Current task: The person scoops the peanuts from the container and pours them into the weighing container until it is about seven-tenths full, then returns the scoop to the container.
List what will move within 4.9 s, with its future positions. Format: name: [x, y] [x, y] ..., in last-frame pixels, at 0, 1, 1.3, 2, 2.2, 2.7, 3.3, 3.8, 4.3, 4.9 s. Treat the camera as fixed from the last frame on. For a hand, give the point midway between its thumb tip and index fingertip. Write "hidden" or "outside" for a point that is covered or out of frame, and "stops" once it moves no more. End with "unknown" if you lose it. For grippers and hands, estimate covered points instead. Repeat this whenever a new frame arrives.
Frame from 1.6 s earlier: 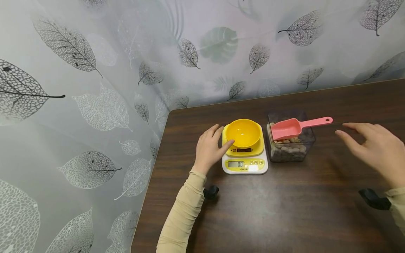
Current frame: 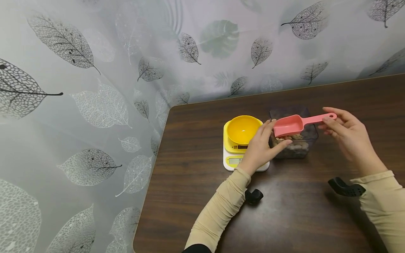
pink plastic scoop: [301, 123] [305, 115] [303, 120] [304, 120] [304, 121] [302, 123] [303, 122] [301, 121] [301, 123] [297, 121]
right hand: [326, 114] [317, 101] [315, 109] [315, 110] [315, 110] [321, 114] [318, 113] [318, 110] [320, 116] [314, 113]

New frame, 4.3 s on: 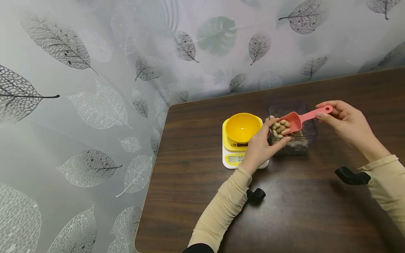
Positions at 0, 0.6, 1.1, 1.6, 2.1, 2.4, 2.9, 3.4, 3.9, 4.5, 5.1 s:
pink plastic scoop: [299, 119] [296, 118] [295, 119] [296, 121] [298, 121] [299, 122] [299, 123] [301, 123] [303, 122] [308, 120] [309, 118]
scoopful of peanuts in shells: hidden hidden hidden hidden [283, 127] [283, 127] [283, 127] [284, 126] [284, 123] [287, 120] [286, 117]
right hand: [318, 112] [313, 109] [312, 111] [313, 112] [319, 112] [319, 112] [319, 113] [324, 115] [327, 116] [333, 118] [333, 115]

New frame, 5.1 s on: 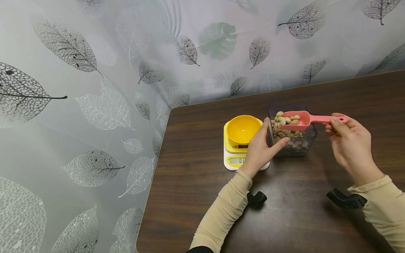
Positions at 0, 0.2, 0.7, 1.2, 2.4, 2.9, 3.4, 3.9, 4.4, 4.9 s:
pink plastic scoop: [308, 119] [307, 116] [290, 108] [276, 112] [267, 115] [267, 116] [267, 117] [266, 117] [277, 106] [301, 103]
scoopful of peanuts in shells: [286, 119] [284, 116] [269, 110] [257, 113] [251, 119] [250, 127] [244, 134] stops
left hand: [279, 127] [276, 123] [256, 119] [244, 126] [241, 131] [241, 131] [241, 131] [241, 131] [246, 121] [272, 115]
right hand: [331, 117] [331, 113] [315, 105] [298, 107] [285, 105] [284, 105] [284, 106] [283, 106] [299, 94] [324, 86]

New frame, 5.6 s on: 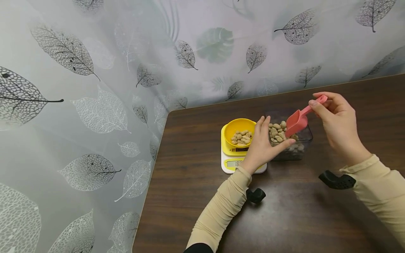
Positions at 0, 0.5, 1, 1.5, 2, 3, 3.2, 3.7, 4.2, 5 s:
pink plastic scoop: [302, 117] [300, 121] [294, 124] [296, 125] [295, 129] [291, 130] [291, 130] [290, 128] [290, 128] [299, 127]
right hand: [313, 99] [304, 102] [300, 109] [306, 109] [310, 114] [306, 118] [305, 118] [305, 119] [306, 116] [317, 115]

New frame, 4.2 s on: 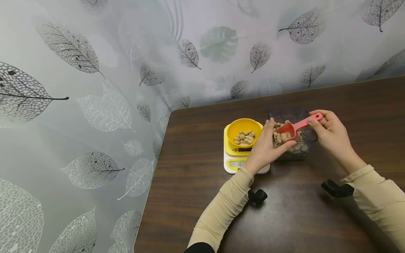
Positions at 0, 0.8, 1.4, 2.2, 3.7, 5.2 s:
pink plastic scoop: [294, 128] [304, 127] [309, 126] [312, 124] [296, 110] [270, 120]
scoopful of peanuts in shells: hidden [285, 136] [286, 130] [294, 124] [278, 113] [249, 134]
right hand: [311, 116] [323, 115] [330, 118] [335, 120] [319, 102] [286, 109]

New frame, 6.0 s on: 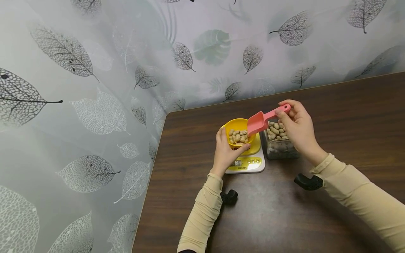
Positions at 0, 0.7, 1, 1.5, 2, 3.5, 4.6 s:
pink plastic scoop: [264, 119] [283, 105] [298, 103] [300, 113] [296, 117] [291, 123] [287, 124]
left hand: [238, 134] [247, 120] [261, 118] [278, 124] stops
right hand: [280, 107] [306, 90] [321, 86] [316, 97] [303, 103] [304, 110] [301, 112]

